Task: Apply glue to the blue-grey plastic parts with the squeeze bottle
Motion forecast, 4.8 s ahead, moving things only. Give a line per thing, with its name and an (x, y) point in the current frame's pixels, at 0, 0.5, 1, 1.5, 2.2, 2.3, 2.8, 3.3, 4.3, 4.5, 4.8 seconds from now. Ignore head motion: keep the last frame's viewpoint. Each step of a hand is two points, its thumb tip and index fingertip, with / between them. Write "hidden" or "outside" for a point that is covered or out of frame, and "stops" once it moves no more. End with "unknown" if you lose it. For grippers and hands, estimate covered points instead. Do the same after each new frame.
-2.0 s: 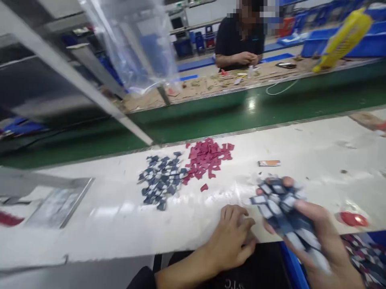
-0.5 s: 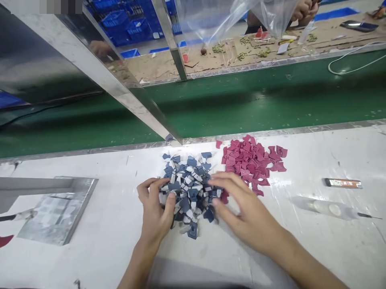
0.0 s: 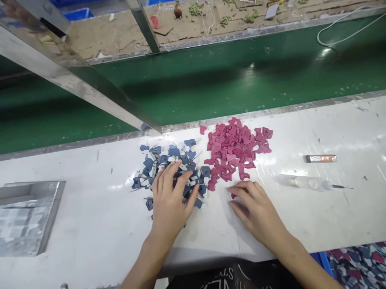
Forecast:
translucent glue squeeze bottle: (309, 183) (309, 183) (309, 183) (309, 183) (309, 183) (309, 183) (309, 183) (330, 191) (326, 209) (326, 210) (330, 214)
blue-grey plastic part: hidden hidden hidden (246, 182) (280, 201) (279, 200) (288, 197) (285, 201) (287, 203) stops
blue-grey plastic part: hidden hidden hidden (214, 181) (260, 207) (258, 202) (260, 194) hidden hidden hidden hidden
blue-grey plastic part: hidden hidden hidden hidden hidden (240, 199) (240, 189) stops
left hand: (195, 184)/(193, 175) (192, 185)/(194, 175) (196, 183)/(195, 178) (211, 190)/(205, 181) (255, 207)/(260, 200) (253, 205)/(260, 201) (258, 196)/(261, 192) (285, 207)/(285, 200) (285, 208)/(282, 202) stops
right hand: (235, 200)/(229, 192) (206, 184)/(199, 170) (202, 181)/(195, 182) (260, 185)/(254, 184) (287, 207)/(286, 198) (284, 205)/(282, 198) (311, 199)/(313, 191) (324, 195)/(317, 184) (317, 207)/(321, 214) (316, 206)/(320, 213) (319, 211)/(324, 217)

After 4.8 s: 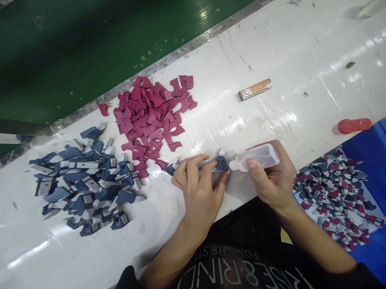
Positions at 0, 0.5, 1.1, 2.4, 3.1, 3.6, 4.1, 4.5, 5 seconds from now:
translucent glue squeeze bottle: (256, 158) (262, 155) (254, 152) (275, 148) (246, 165) (253, 169) (249, 160) (246, 165) (246, 167)
blue-grey plastic part: (221, 163) (221, 163) (222, 163) (229, 157) stops
blue-grey plastic part: hidden hidden hidden (189, 168) (215, 172) stops
left hand: (224, 168)/(217, 164) (224, 167)/(218, 165) (223, 168)/(218, 165) (195, 172)/(187, 169) (218, 177)/(211, 172) stops
right hand: (244, 159)/(252, 163) (248, 155)/(260, 161) (241, 152)/(252, 155) (267, 147)/(267, 155) (233, 169)/(241, 167) (238, 172)/(248, 170) (234, 162)/(245, 162) (230, 168)/(241, 163) (230, 171)/(241, 165)

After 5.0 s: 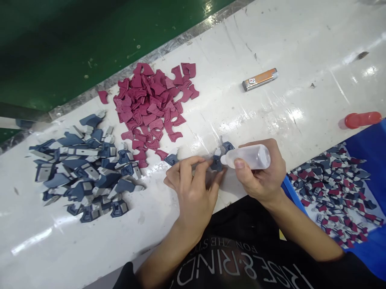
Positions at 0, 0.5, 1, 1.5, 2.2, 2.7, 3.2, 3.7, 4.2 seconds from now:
translucent glue squeeze bottle: (248, 157) (274, 149) (265, 161) (235, 170) (240, 173) (231, 167) (237, 166) (236, 167) (234, 164)
blue-grey plastic part: (216, 162) (217, 149) stops
blue-grey plastic part: (171, 160) (174, 160) (194, 172) (210, 172) stops
left hand: (217, 169)/(212, 164) (200, 167)/(193, 151) (195, 178)/(193, 168) (218, 177)/(205, 177) stops
right hand: (231, 161)/(242, 155) (262, 149)/(265, 145) (254, 158)/(259, 158) (225, 171)/(233, 168) (230, 171)/(240, 170) (223, 166)/(232, 162) (226, 165)/(236, 163) stops

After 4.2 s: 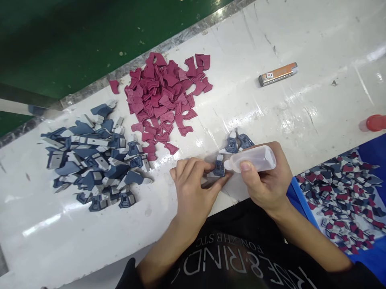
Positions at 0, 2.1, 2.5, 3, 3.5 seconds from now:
translucent glue squeeze bottle: (252, 160) (223, 80) (219, 77) (219, 77) hidden
blue-grey plastic part: (219, 168) (198, 164) (195, 164) (196, 159) (197, 154)
left hand: (228, 172)/(214, 174) (198, 165)/(194, 164) (196, 165)/(192, 166) unknown
right hand: (238, 164)/(248, 161) (230, 94)/(239, 79) (180, 127)/(179, 126) (183, 127)/(171, 128) (272, 128)/(268, 135)

